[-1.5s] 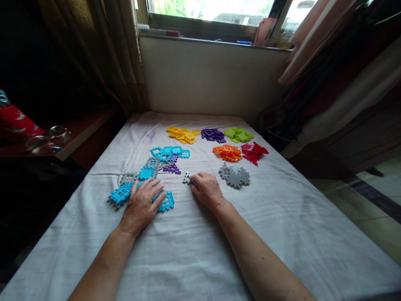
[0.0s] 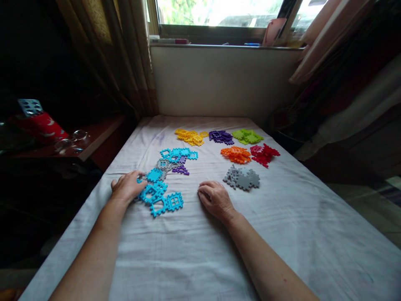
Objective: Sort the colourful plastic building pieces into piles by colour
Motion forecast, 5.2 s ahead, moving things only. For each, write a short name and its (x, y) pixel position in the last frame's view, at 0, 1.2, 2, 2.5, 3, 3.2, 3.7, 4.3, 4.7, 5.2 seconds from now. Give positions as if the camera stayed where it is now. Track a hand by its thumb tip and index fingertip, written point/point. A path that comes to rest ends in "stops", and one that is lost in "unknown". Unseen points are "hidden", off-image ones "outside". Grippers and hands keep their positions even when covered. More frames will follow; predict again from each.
grey openwork piece: hidden (141, 171) (187, 185) (244, 176) hidden hidden hidden hidden hidden hidden
grey triangle piece: (126, 202) (126, 202) (126, 202) (126, 196) (123, 197) (135, 184) (211, 187) (255, 178) hidden hidden
left hand: (144, 180)/(142, 175) (145, 175)/(142, 170) (187, 186)/(180, 182) (139, 190)/(130, 181) (135, 194)/(125, 181) (148, 191)/(137, 173) (212, 195)/(208, 169) (197, 196)/(196, 178) (173, 189)/(172, 179) (155, 179)/(155, 176)
right hand: (200, 192)/(196, 194) (200, 192)/(196, 193) (193, 189)/(192, 180) (243, 173)/(242, 168) (251, 173)/(248, 169) (254, 172)/(251, 166) (210, 184)/(210, 180) (257, 172)/(251, 169) (264, 179)/(259, 176) (189, 178)/(187, 168)

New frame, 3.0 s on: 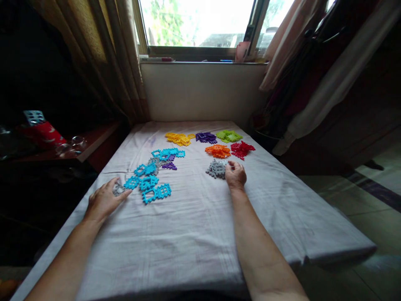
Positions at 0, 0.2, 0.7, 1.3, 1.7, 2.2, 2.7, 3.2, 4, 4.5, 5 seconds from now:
grey triangle piece: (118, 189) (129, 176) (191, 174) (229, 166) hidden hidden hidden hidden hidden hidden hidden
purple triangle piece: (169, 166) (169, 166) (169, 166) (169, 166) (169, 166) (169, 166) (167, 178) (182, 175) (203, 170) (202, 169) (183, 176)
solid grey square piece: hidden hidden hidden hidden hidden (152, 168) (152, 168) (160, 170) (208, 161) hidden hidden
left hand: (129, 188)/(120, 178) (140, 183)/(130, 169) (196, 183)/(191, 162) (183, 186)/(182, 171) (162, 182)/(162, 174) (147, 175)/(147, 173) (148, 179)/(149, 173) (153, 182)/(154, 173) (148, 178)/(150, 175) stops
right hand: (228, 165)/(227, 162) (229, 163)/(228, 159) (193, 173)/(193, 171) (232, 163)/(228, 161) (239, 169)/(236, 168) (176, 171)/(174, 164) (168, 172)/(169, 175) (160, 180)/(162, 173) (212, 165)/(210, 160) (202, 174)/(200, 168) (185, 174)/(181, 176)

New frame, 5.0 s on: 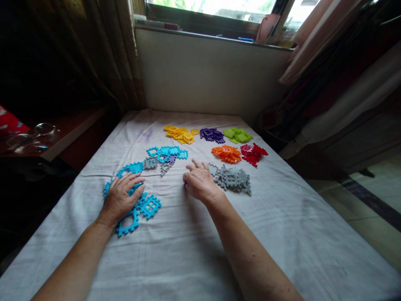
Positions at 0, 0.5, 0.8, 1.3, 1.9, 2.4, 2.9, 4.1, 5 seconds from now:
purple triangle piece: (186, 184) (172, 188) stops
grey triangle piece: (165, 168) (165, 168) (165, 168) (165, 168) (165, 168) (184, 166) (242, 172) hidden hidden
grey window square piece: (150, 163) (150, 163) (150, 163) (150, 163) (150, 163) (150, 163) (152, 163) (228, 171) hidden
left hand: (142, 186)/(144, 181) (143, 186)/(145, 182) (143, 186)/(145, 181) (143, 186)/(144, 181) (141, 184)/(144, 180) (141, 185)/(143, 180) (153, 168)/(153, 162) (228, 176)/(227, 176) (151, 211)/(149, 186)
right hand: (188, 183)/(184, 184) (208, 172)/(208, 168) (203, 168)/(203, 170) (219, 165)/(215, 163) (159, 174)/(168, 166) (182, 173)/(180, 160) (246, 176)/(244, 164) (254, 165)/(249, 164) (255, 166)/(250, 164)

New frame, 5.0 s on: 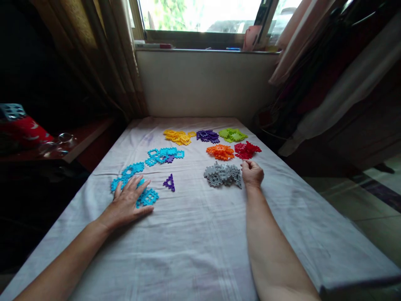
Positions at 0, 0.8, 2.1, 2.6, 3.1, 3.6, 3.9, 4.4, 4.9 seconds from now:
purple triangle piece: (169, 183) (181, 161) hidden hidden hidden hidden hidden hidden hidden
small purple piece: (170, 159) (170, 159) (169, 164) (193, 146) hidden hidden hidden hidden hidden
pile of grey pieces: (223, 176) (223, 176) (223, 176) (223, 176) (223, 176) (254, 180) (272, 185) (261, 181) (261, 181)
left hand: (151, 204)/(150, 182) (124, 166)/(126, 163) (124, 166)/(127, 166) (123, 166)/(128, 166) (123, 166)/(127, 166) (125, 167)/(127, 166) (125, 166)/(127, 166) (135, 170)/(135, 166) (147, 175)/(148, 167)
right hand: (245, 161)/(242, 160) (182, 166)/(181, 161) (168, 170)/(171, 164) (193, 151)/(199, 148) (186, 164)/(190, 164) (223, 171)/(224, 171) (240, 170)/(241, 171) (166, 151)/(170, 143) (153, 169)/(154, 164)

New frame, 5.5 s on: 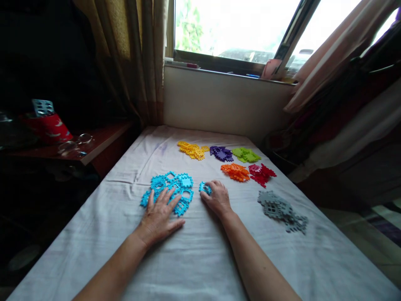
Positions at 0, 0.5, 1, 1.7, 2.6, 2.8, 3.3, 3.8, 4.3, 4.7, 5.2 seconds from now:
blue window square piece: (205, 188) (218, 192) (234, 197) (234, 197) hidden hidden hidden hidden hidden hidden hidden
blue arch square piece: (186, 196) (186, 196) (204, 194) (230, 193) hidden hidden hidden hidden hidden hidden hidden
blue window square piece: (180, 208) (180, 208) (180, 208) (177, 208) (229, 189) hidden hidden hidden hidden hidden hidden
blue square frame piece: hidden hidden hidden hidden (161, 214) (185, 203) (214, 193) (224, 193) hidden hidden hidden
blue arch square piece: hidden hidden hidden hidden hidden hidden hidden (160, 214) (181, 210) (188, 213) (235, 189)
left hand: (180, 219)/(181, 197) (178, 215)/(180, 206) (178, 218)/(178, 210) (176, 218)/(175, 199) (164, 208)/(165, 205) (178, 212)/(181, 209) (179, 213)/(181, 201) (161, 224)/(158, 211) (178, 221)/(179, 215) (185, 223)/(189, 217) (180, 221)/(185, 201)
right hand: (203, 191)/(203, 186) (216, 193)/(213, 189) (202, 198)/(200, 196) (183, 221)/(181, 206) (234, 197)/(235, 192) (222, 196)/(220, 193) (217, 196)/(217, 188) (226, 194)/(228, 188) (218, 197)/(214, 198) (194, 208)/(192, 206) (245, 187)/(242, 188)

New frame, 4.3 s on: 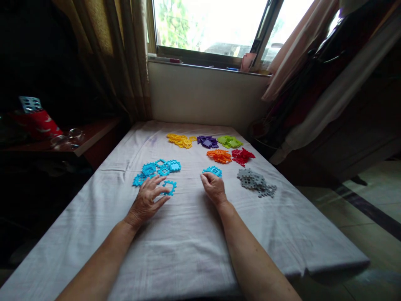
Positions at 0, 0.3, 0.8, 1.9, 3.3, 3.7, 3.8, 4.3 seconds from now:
blue arch square piece: (169, 187) (176, 189) (219, 170) hidden hidden hidden hidden hidden
solid blue square piece: (174, 166) (174, 166) (174, 166) (174, 166) (174, 166) (174, 166) (172, 165) (202, 164)
left hand: (167, 196)/(168, 192) (173, 198)/(177, 193) (169, 196)/(172, 180) (169, 197)/(172, 183) (152, 187)/(154, 178) (146, 184)/(147, 177) stops
right hand: (202, 175)/(199, 177) (181, 185)/(180, 185) (225, 167)/(225, 169) (201, 173)/(200, 170) (202, 167)/(201, 167) (174, 169)/(172, 159) (172, 170)/(170, 160) (198, 165)/(201, 159)

